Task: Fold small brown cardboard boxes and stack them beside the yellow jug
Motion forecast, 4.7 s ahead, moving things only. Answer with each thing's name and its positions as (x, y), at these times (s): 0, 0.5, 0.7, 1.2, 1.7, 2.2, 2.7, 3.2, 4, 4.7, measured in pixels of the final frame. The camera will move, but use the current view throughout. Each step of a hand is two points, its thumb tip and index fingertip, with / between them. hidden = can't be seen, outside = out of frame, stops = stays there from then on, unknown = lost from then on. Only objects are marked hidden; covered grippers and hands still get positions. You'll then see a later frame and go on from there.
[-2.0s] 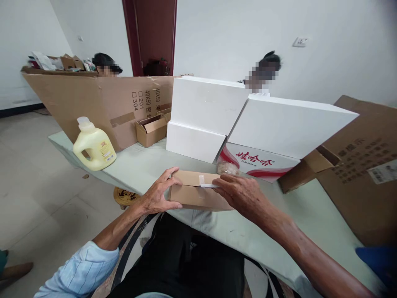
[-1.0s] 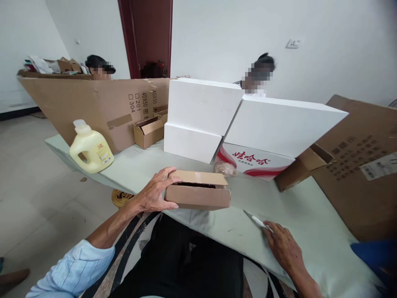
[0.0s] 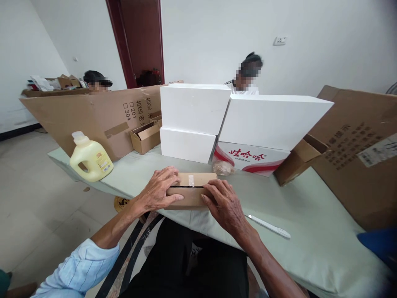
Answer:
strip of clear tape: (191, 180) hidden hidden hidden (194, 192) (184, 181) (189, 184) (190, 186) (189, 186) hidden
left hand: (180, 195)/(180, 185) (190, 193)/(192, 189) (192, 191)/(193, 190) (191, 186)/(192, 191) (194, 192)/(193, 199) (184, 177)/(179, 182) (189, 183)/(186, 185) (189, 183)/(188, 187) (189, 183)/(190, 184) (190, 187)/(186, 194)
right hand: (204, 193)/(202, 190) (204, 192)/(201, 191) (203, 191)/(201, 191) (204, 192)/(201, 191) (204, 190)/(201, 191) (205, 196)/(204, 196) (206, 200)/(206, 203) stops

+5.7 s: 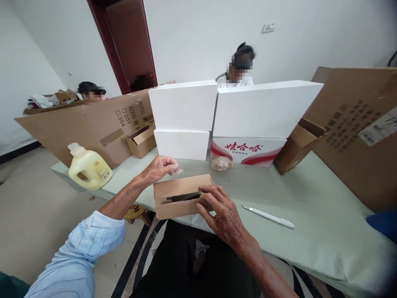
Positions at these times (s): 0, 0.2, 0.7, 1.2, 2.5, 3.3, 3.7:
small brown cardboard box: (184, 196) (185, 199) (190, 200) (191, 201) (181, 189) (179, 189) (185, 192)
strip of clear tape: (179, 171) (179, 161) hidden hidden hidden hidden hidden
left hand: (180, 168)/(175, 171) (181, 159)/(178, 162) (213, 154)/(213, 157) (222, 164)/(221, 167) (160, 188)/(169, 195) (158, 206)/(172, 185) (155, 206)/(164, 181)
right hand: (201, 202)/(201, 205) (202, 205)/(202, 209) (205, 211)/(204, 214) (207, 209)/(206, 210) (199, 191)/(199, 194) (206, 207)/(202, 197) (214, 199)/(215, 186)

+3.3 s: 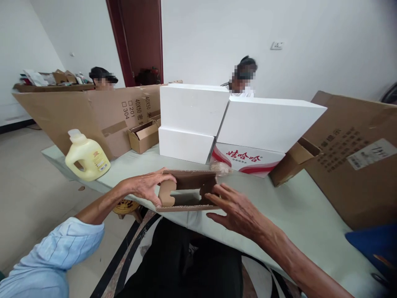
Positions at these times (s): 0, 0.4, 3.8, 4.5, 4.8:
small brown cardboard box: (187, 191) (193, 195) (312, 166) stops
small brown cardboard box: (144, 137) (144, 137) (144, 137) (135, 146) (138, 156)
left hand: (160, 205)/(176, 185) (159, 205)/(170, 181) (178, 197)/(177, 198) (129, 149)/(125, 148) (127, 163)/(128, 163)
right hand: (209, 211)/(207, 201) (219, 205)/(221, 191) unknown

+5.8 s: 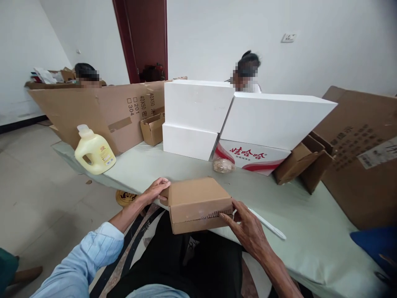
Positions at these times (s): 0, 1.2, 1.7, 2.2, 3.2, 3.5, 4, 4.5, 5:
small brown cardboard box: (198, 205) (191, 187) (195, 181) (195, 183) (195, 189) (197, 189) (199, 191) (196, 191) (193, 196)
white utility knife: (267, 223) (267, 223) (259, 217) (254, 212) (216, 174) (217, 176) (210, 182) (245, 194) (254, 209)
left hand: (173, 182)/(170, 184) (176, 176)/(177, 174) (174, 195)/(183, 174) (173, 196)/(182, 175) (172, 200)/(182, 178) (175, 201)/(184, 180) (176, 202)/(186, 181) (172, 206)/(184, 178) (188, 189)/(190, 178)
right hand: (222, 211)/(224, 201) (213, 188)/(213, 190) (231, 188)/(232, 192) (259, 216)/(260, 220) (219, 177)/(218, 181) (221, 179)/(219, 182) (217, 181)/(221, 186) (247, 194)/(245, 195) (220, 195)/(214, 188)

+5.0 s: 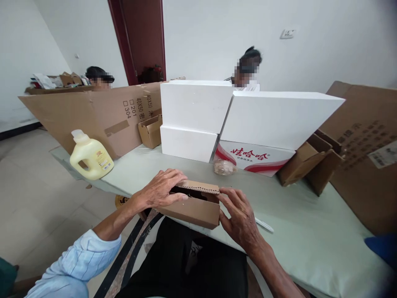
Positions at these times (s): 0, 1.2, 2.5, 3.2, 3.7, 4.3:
small brown cardboard box: (191, 203) (192, 202) (182, 200) stops
strip of clear tape: hidden (185, 199) (172, 182) (181, 184) hidden hidden
left hand: (185, 196)/(188, 183) (184, 193)/(188, 198) (173, 180)/(172, 183) (181, 184)/(181, 187) (183, 193)/(183, 194) (182, 186)/(179, 194)
right hand: (220, 202)/(213, 194) (207, 197)/(204, 199) (202, 199)/(200, 188) (201, 200)/(198, 190) stops

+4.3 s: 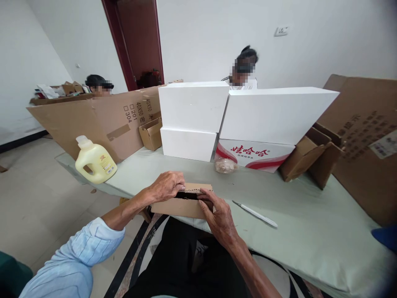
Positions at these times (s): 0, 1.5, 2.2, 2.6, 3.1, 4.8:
small brown cardboard box: (184, 200) (198, 210) (191, 212) (185, 201) (182, 201) (196, 201)
left hand: (184, 185)/(181, 192) (231, 168)/(230, 171) unknown
right hand: (202, 200)/(199, 190) (203, 217)/(200, 205) (204, 215)/(200, 202) (206, 200)/(202, 189) (201, 219)/(193, 212) (239, 229)/(232, 222)

